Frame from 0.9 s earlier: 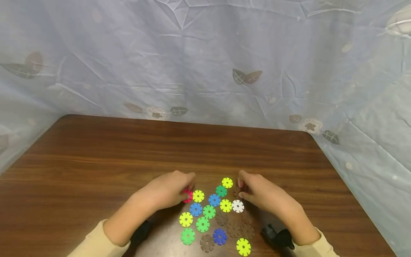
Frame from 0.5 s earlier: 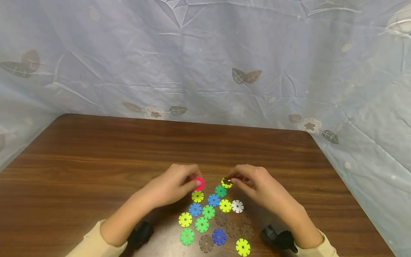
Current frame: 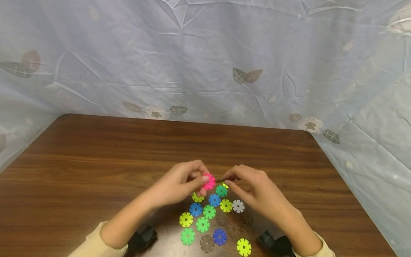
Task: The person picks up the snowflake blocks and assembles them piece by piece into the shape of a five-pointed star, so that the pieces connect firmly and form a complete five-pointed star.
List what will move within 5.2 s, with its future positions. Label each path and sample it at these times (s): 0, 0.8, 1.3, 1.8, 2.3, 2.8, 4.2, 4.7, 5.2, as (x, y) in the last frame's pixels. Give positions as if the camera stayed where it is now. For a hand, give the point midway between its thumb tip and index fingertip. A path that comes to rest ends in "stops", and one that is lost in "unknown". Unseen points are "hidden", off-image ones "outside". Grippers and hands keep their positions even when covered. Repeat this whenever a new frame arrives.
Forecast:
pink snowflake block: (209, 182) (210, 181) (207, 175) (208, 174) (210, 175) (213, 176) (212, 178) (186, 164) (166, 162)
brown snowflake block: (221, 181) (217, 178) (213, 170) (214, 169) (216, 169) (219, 168) (218, 170) (190, 156) (170, 155)
white snowflake block: (238, 206) (238, 206) (238, 207) (239, 203) (226, 175) (223, 175) (218, 177) (195, 163) (173, 160)
left hand: (208, 180) (208, 179) (206, 175) (206, 174) (208, 174) (210, 174) (213, 179) (187, 166) (168, 164)
right hand: (224, 183) (221, 181) (237, 201) (235, 201) (228, 177) (225, 179) (221, 180) (225, 176) (228, 182)

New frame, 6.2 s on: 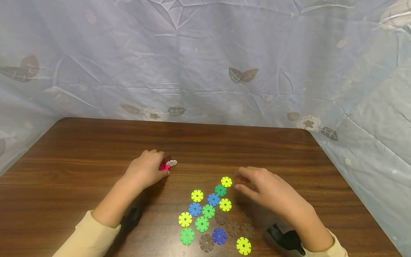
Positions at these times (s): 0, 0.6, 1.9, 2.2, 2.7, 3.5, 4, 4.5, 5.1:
yellow snowflake block: (185, 219) (185, 219) (188, 218) (194, 211) (209, 182) (214, 178) (214, 180) (212, 177) (210, 175)
brown snowflake block: (247, 216) (247, 216) (246, 208) (242, 203) (230, 179) (226, 175) (223, 177) (221, 172) (219, 168)
left hand: (166, 170) (179, 192) (186, 221) (193, 213) (207, 184) (213, 178) (214, 180) (211, 177) (207, 174)
right hand: (234, 185) (244, 210) (242, 208) (239, 202) (232, 180) (226, 177) (225, 180) (224, 177) (225, 208)

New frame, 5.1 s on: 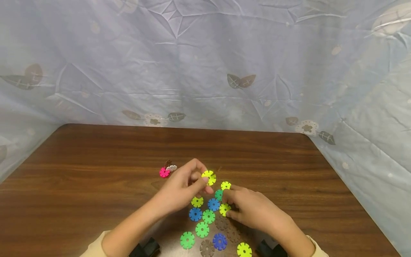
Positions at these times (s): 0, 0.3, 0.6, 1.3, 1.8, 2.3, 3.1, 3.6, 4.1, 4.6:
yellow snowflake block: (209, 178) (210, 178) (211, 179) (209, 178) (210, 177) (209, 177) (209, 179) (183, 174) (174, 181) (175, 185)
brown snowflake block: (218, 171) (219, 170) (219, 171) (217, 168) (217, 169) (218, 169) (218, 171) (189, 167) (179, 174) (180, 175)
yellow snowflake block: (225, 210) (226, 210) (227, 210) (224, 176) (220, 176) (217, 176) (216, 177) (192, 172) (183, 179) (183, 181)
left hand: (207, 178) (207, 179) (208, 181) (208, 179) (208, 179) (209, 180) (211, 181) (184, 175) (178, 182) (176, 183)
right hand: (224, 212) (225, 213) (226, 207) (229, 178) (225, 180) (222, 178) (221, 180) (224, 175) (230, 186) (234, 196)

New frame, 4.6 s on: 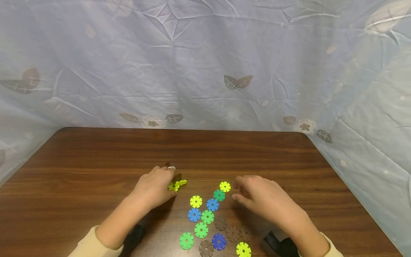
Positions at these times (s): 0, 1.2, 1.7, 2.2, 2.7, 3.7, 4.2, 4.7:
light blue snowflake block: (194, 215) (197, 215) (204, 195) (212, 189) (211, 186) (211, 186) (208, 182) (205, 177)
brown snowflake block: (246, 233) (245, 230) (235, 194) (224, 185) (222, 183) (219, 185) (215, 178) (209, 168)
left hand: (175, 185) (197, 212) (204, 195) (208, 189) (207, 186) (208, 187) (206, 181) (203, 179)
right hand: (232, 197) (243, 226) (233, 197) (225, 185) (225, 185) (221, 185) (222, 182) (219, 225)

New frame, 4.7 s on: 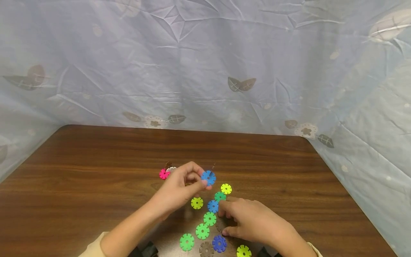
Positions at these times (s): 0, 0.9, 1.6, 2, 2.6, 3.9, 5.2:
light blue snowflake block: (208, 178) (211, 183) (213, 186) (212, 189) (209, 184) (149, 184) (150, 188)
brown snowflake block: (212, 170) (214, 175) (219, 178) (219, 183) (216, 176) (154, 178) (156, 180)
brown snowflake block: (222, 226) (229, 181) (223, 185) (219, 189) (216, 182) (156, 184) (159, 186)
yellow snowflake block: (226, 188) (226, 188) (226, 188) (226, 188) (226, 188) (226, 188) (239, 197)
left hand: (206, 180) (207, 181) (211, 185) (210, 187) (208, 179) (149, 185) (197, 202)
right hand: (221, 226) (228, 184) (224, 187) (222, 190) (217, 184) (228, 185) (233, 198)

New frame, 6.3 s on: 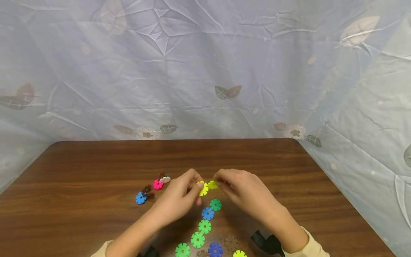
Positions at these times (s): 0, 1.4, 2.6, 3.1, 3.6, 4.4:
yellow snowflake block: (202, 188) (203, 186) (200, 177) (199, 176) (199, 178) (199, 180)
yellow snowflake block: (213, 185) (209, 183) (207, 168) (205, 168) (207, 170) (208, 172)
light blue snowflake block: (207, 213) (207, 213) (209, 213) (211, 183) (209, 178) (208, 180)
left hand: (203, 185) (203, 183) (198, 175) (197, 173) (197, 175) (199, 177)
right hand: (215, 184) (212, 183) (208, 215) (213, 185) (213, 180) (210, 182)

